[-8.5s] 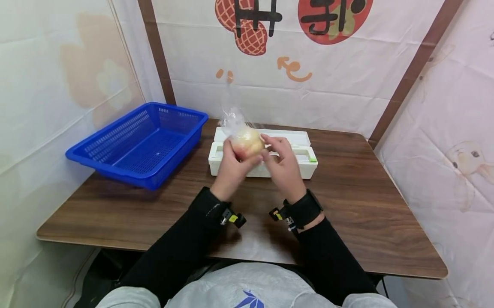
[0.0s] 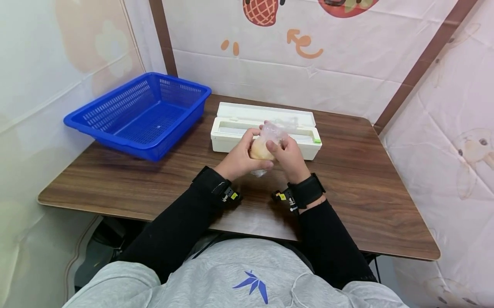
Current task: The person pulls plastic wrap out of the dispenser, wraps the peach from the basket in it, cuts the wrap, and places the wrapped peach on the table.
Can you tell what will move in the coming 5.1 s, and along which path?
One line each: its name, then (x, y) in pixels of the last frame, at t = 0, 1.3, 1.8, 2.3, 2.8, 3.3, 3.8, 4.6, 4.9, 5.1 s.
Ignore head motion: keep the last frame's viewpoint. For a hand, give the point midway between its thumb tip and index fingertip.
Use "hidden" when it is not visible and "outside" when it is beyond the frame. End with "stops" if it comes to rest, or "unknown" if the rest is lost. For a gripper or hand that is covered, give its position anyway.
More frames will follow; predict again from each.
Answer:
left hand: (259, 146) (255, 141) (257, 144) (257, 143) (254, 147) (252, 145) (249, 140) (256, 149) (257, 146) (256, 141)
right hand: (258, 130) (265, 138) (268, 136) (264, 141) (259, 143) (260, 144) (265, 139) (264, 136) stops

